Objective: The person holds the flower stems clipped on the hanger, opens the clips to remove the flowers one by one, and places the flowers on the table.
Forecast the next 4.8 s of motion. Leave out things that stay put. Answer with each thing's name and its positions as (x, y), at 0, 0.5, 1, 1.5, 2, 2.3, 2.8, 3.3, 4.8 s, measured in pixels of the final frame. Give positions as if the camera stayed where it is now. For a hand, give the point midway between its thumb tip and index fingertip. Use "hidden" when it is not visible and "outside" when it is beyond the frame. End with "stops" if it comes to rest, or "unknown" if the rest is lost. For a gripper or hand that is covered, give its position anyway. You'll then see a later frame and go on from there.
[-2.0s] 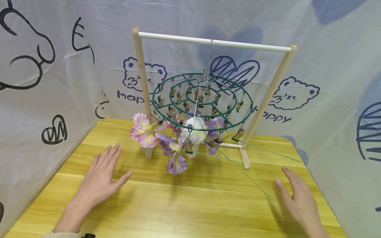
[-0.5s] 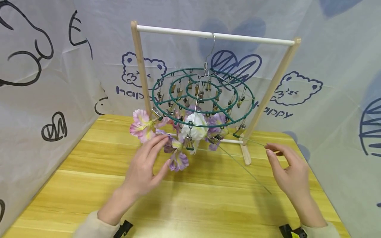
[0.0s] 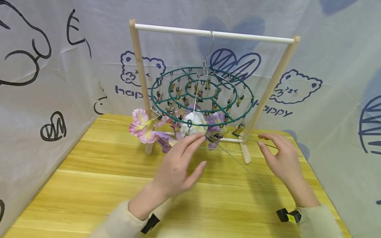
purple artificial flower: (215, 125) (215, 125) (215, 125) (215, 122) (214, 123) (214, 124) (213, 126) (212, 127) (212, 134)
left hand: (203, 147) (236, 142) (243, 133) (239, 125) (240, 123) (239, 123) (239, 125) (238, 125) (235, 125)
right hand: (254, 139) (249, 137) (247, 137) (246, 138) (247, 138) (247, 138) (248, 138) (251, 138) (246, 133)

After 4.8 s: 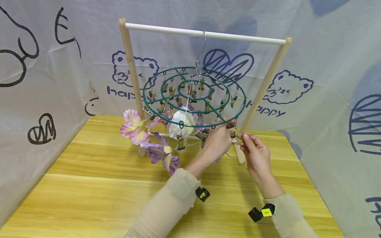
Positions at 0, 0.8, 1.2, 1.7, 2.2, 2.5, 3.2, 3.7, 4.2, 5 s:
purple artificial flower: (205, 136) (206, 137) (206, 138) (217, 159) (222, 159) (227, 158) (235, 156) (244, 164) (253, 176) (271, 192)
right hand: (239, 134) (239, 134) (239, 134) (239, 135) (242, 136) (246, 136) (255, 139) (260, 144) (262, 150) (268, 161)

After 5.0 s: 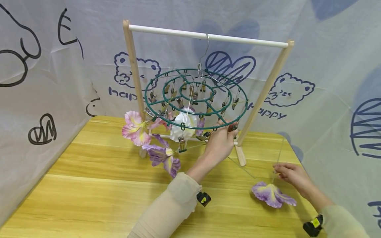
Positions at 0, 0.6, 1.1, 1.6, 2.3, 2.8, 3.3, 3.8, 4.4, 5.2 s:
purple artificial flower: (273, 194) (287, 201) (295, 204) (296, 207) (296, 207) (298, 207) stops
left hand: (234, 126) (235, 127) (235, 127) (237, 127) (236, 126) (236, 126) (238, 132) (240, 138) (230, 143) (211, 143)
right hand: (269, 164) (275, 170) (280, 175) (282, 179) (283, 178) (284, 178) (286, 171) (288, 159) (282, 151) (265, 151)

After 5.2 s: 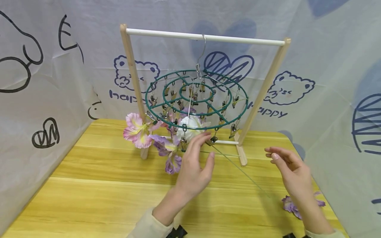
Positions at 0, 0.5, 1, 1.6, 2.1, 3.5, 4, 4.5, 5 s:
left hand: (210, 143) (210, 139) (211, 136) (214, 136) stops
right hand: (265, 150) (245, 160) (223, 173) (216, 166) (223, 156) (233, 149) stops

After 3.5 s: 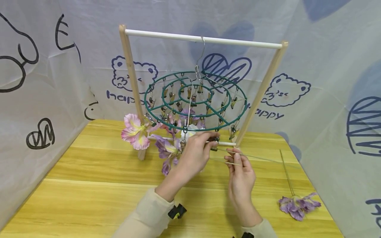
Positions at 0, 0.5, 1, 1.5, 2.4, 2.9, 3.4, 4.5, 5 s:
white artificial flower: (190, 134) (189, 134) (188, 135) (187, 136) (205, 169) (208, 170) (211, 169) (223, 177) (232, 186)
right hand: (231, 150) (231, 150) (231, 150) (231, 150) (233, 152) (236, 154) (241, 155) (255, 160) (258, 160)

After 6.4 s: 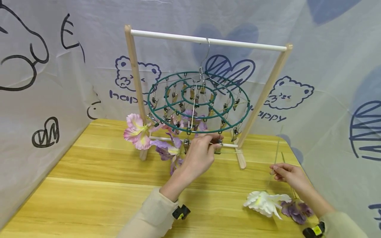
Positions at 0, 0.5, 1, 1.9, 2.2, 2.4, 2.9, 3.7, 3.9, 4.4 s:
right hand: (266, 164) (268, 167) (266, 170) (265, 176) (266, 177) (265, 177) (266, 177) (272, 162) (271, 158) (263, 145)

